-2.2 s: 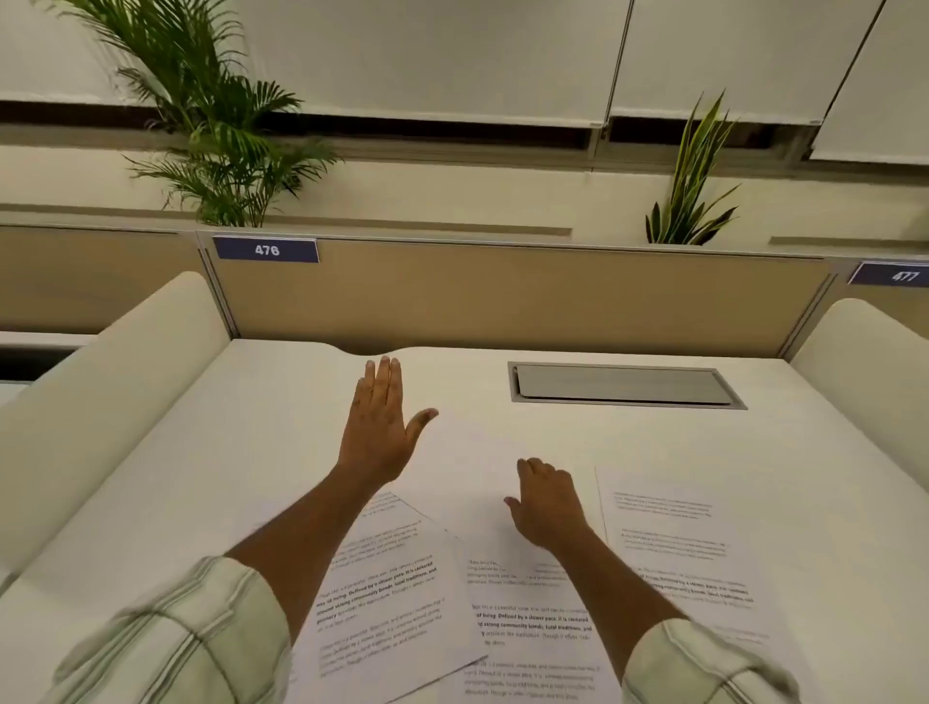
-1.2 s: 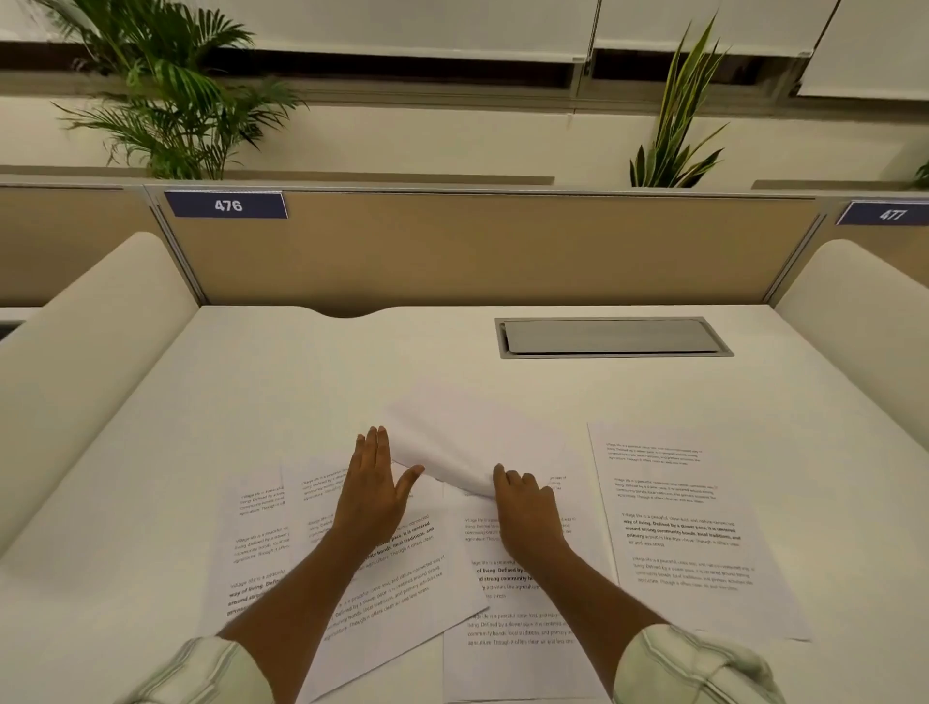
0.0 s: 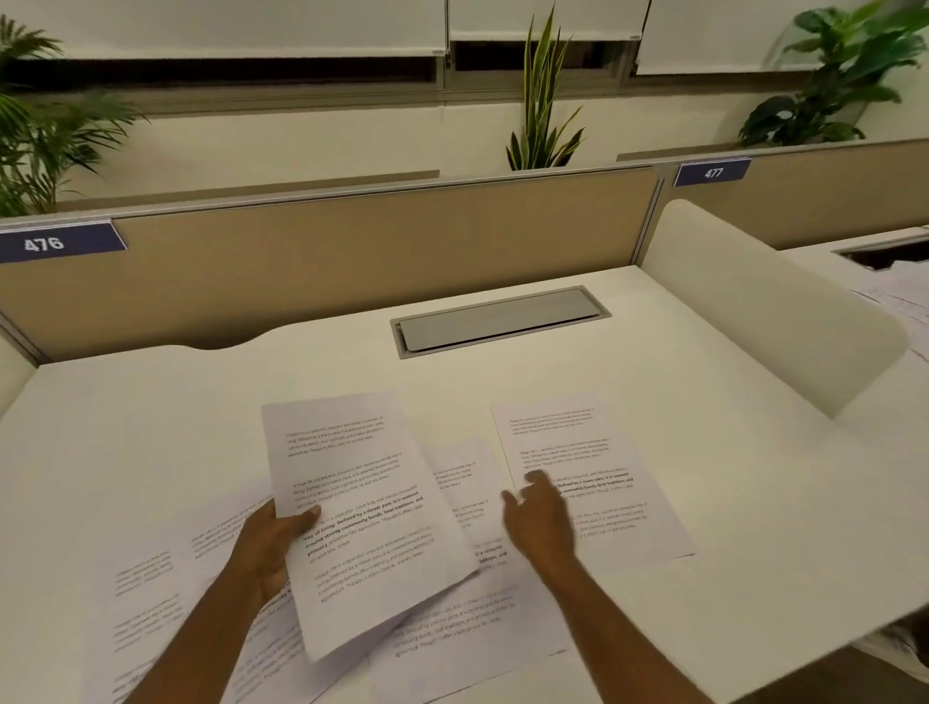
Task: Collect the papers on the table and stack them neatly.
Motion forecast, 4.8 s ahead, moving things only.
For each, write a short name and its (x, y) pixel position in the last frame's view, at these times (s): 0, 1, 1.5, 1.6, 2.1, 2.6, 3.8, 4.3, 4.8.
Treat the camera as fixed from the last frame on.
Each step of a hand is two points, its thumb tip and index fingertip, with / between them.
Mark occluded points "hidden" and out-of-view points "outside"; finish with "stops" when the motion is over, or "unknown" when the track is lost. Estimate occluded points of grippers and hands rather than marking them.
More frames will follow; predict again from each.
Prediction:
printed white paper sheet: (363, 515) (374, 520) (332, 543) (332, 554) hidden hidden hidden hidden hidden
printed white paper sheet: (588, 479) (562, 414) (444, 490) (447, 499) (454, 537) (472, 516) (482, 503) (480, 470) hidden
printed white paper sheet: (283, 595) (283, 595) (283, 595) (283, 595) (283, 595) (283, 595) (185, 506) (382, 552) (402, 564)
left hand: (321, 521)/(317, 499) (329, 518)/(328, 496) (366, 515)/(362, 490) (373, 517)/(368, 491) (345, 507)/(380, 514) (245, 592)/(159, 628) (92, 516)/(99, 506) (295, 531)/(296, 528) (326, 544)/(295, 511)
right hand: (506, 493)/(527, 479) (624, 446)/(622, 442) (508, 503)/(508, 500) (505, 510)/(510, 501) (497, 543)/(499, 528) (513, 533)/(515, 516) (520, 518)/(523, 493) (462, 525)/(461, 511) (500, 502)/(477, 536)

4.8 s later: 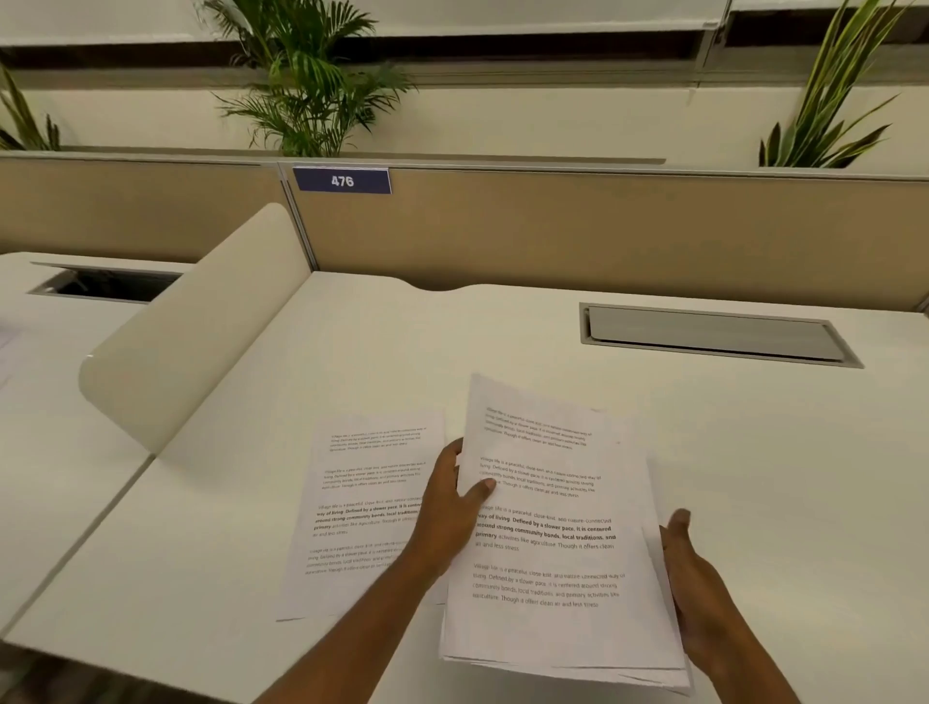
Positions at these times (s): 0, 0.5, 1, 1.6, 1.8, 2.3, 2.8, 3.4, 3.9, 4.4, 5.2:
printed white paper sheet: (555, 525) (551, 532) (569, 516) (577, 523) (591, 523) (586, 525) (560, 506) hidden hidden hidden hidden
printed white paper sheet: (366, 508) (366, 508) (366, 508) (348, 514) (349, 504) (288, 442) (411, 532) (369, 545) (305, 541) (284, 523) (290, 511)
printed white paper sheet: (586, 626) (586, 626) (586, 626) (586, 626) (586, 626) (586, 626) (586, 626) (586, 626) (586, 626) (582, 549) (626, 497)
left hand: (491, 479)/(473, 441) (491, 483)/(478, 454) (360, 493)/(306, 500) (339, 532)/(302, 519) (321, 519)/(317, 523) (287, 459)/(287, 457) (375, 510)/(371, 509) (286, 493)/(319, 517) (289, 553)/(308, 526) (278, 531)/(292, 504) (299, 515)/(312, 485)
right hand: (666, 514)/(626, 537) (614, 553)/(614, 533) (624, 538)/(628, 515) (634, 544)/(639, 519) (646, 547)/(652, 524) (642, 551)/(647, 531) (538, 524)/(545, 500) (447, 524)/(454, 510) (541, 522)/(564, 514) (629, 562)/(672, 570) (701, 517)/(698, 509)

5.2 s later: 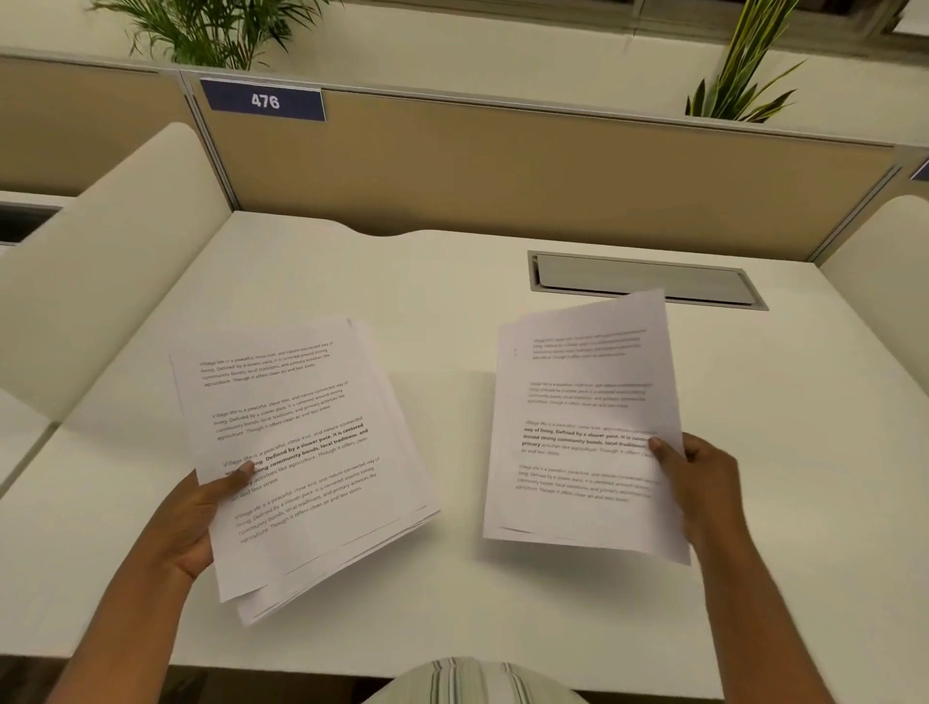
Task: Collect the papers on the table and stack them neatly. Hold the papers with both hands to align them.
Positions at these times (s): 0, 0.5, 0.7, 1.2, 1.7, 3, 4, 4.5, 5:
printed white paper sheet: (287, 450) (363, 453) (362, 467) hidden hidden hidden hidden hidden hidden
printed white paper sheet: (588, 428) (512, 409) (470, 409) (463, 403) (469, 361) (521, 290) (518, 224) (519, 257) (531, 181)
left hand: (255, 471)/(266, 440) (354, 462)/(367, 443) (391, 446)/(406, 439) (415, 457)/(414, 437) (410, 430)/(403, 413) (412, 392)/(407, 384) (428, 396)/(419, 365) (437, 400)/(427, 380) (436, 404)/(432, 378)
right hand: (650, 442)/(647, 436) (586, 428)/(583, 423) (556, 436)/(552, 433) (535, 446)/(536, 437) (530, 443)/(552, 409) (530, 408)/(542, 392) (505, 398)/(526, 365) (501, 402)/(522, 378) (522, 374)/(576, 344)

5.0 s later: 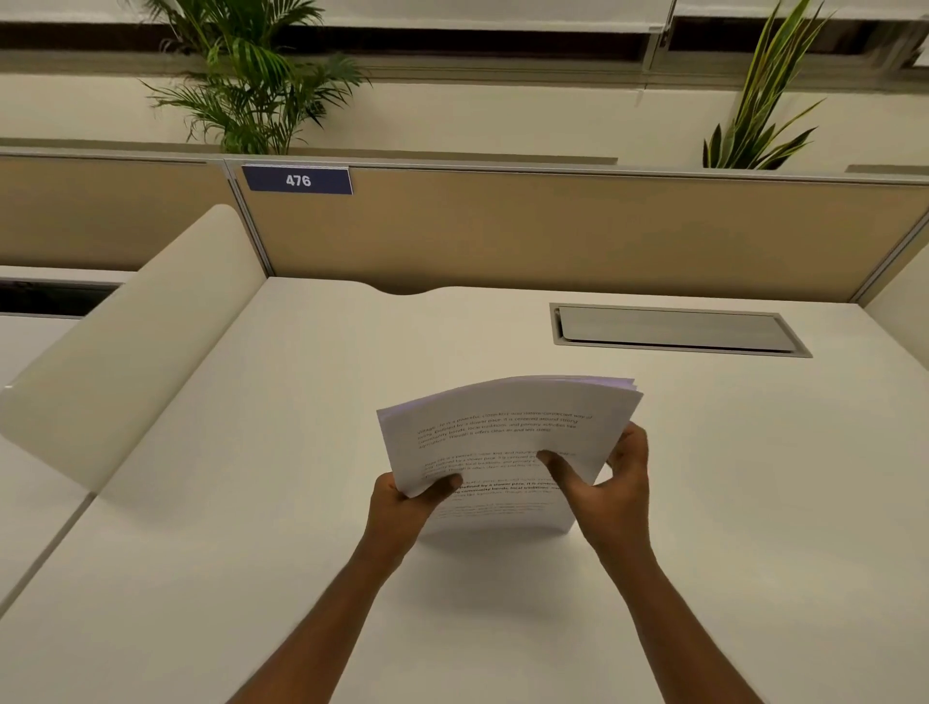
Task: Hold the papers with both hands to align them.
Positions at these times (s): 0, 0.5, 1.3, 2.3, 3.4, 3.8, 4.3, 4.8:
printed white paper sheet: (501, 457) (497, 454) (482, 405) (491, 500) (490, 469) (497, 466) (497, 461) (500, 449)
left hand: (457, 479)/(452, 453) (460, 485)/(451, 453) (467, 489)/(461, 476) (404, 497)/(392, 469) (424, 501)/(410, 488) (426, 493)/(413, 477) (426, 496)/(419, 484) (422, 479)/(416, 467)
right hand: (545, 451)/(600, 419) (549, 452)/(562, 431) (568, 481)/(575, 478) (595, 496)/(573, 490) (567, 508)/(570, 491) (571, 501)/(574, 483) stops

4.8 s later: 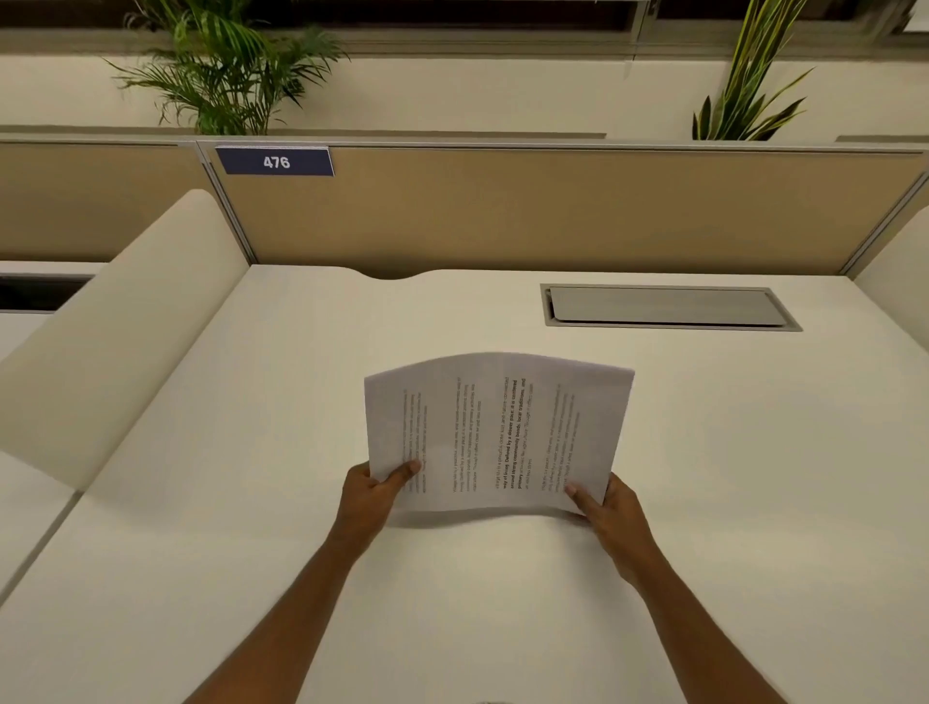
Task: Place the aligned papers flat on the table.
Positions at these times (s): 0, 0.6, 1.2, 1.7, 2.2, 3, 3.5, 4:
printed white paper sheet: (493, 433) (496, 449) (491, 458) (541, 369) (503, 366) (491, 304) stops
left hand: (415, 465)/(409, 454) (409, 441)/(413, 425) (419, 400)/(411, 383) (428, 419)/(444, 435) (432, 439)/(436, 427) (445, 343)/(435, 322) (443, 344)/(432, 323) (443, 346)/(439, 340)
right hand: (568, 484)/(569, 463) (653, 414)/(636, 398) (606, 480)/(610, 506) (620, 447)/(607, 461) (575, 423)/(572, 439) (546, 338)/(547, 337) (541, 341)/(545, 332) (539, 343)/(540, 341)

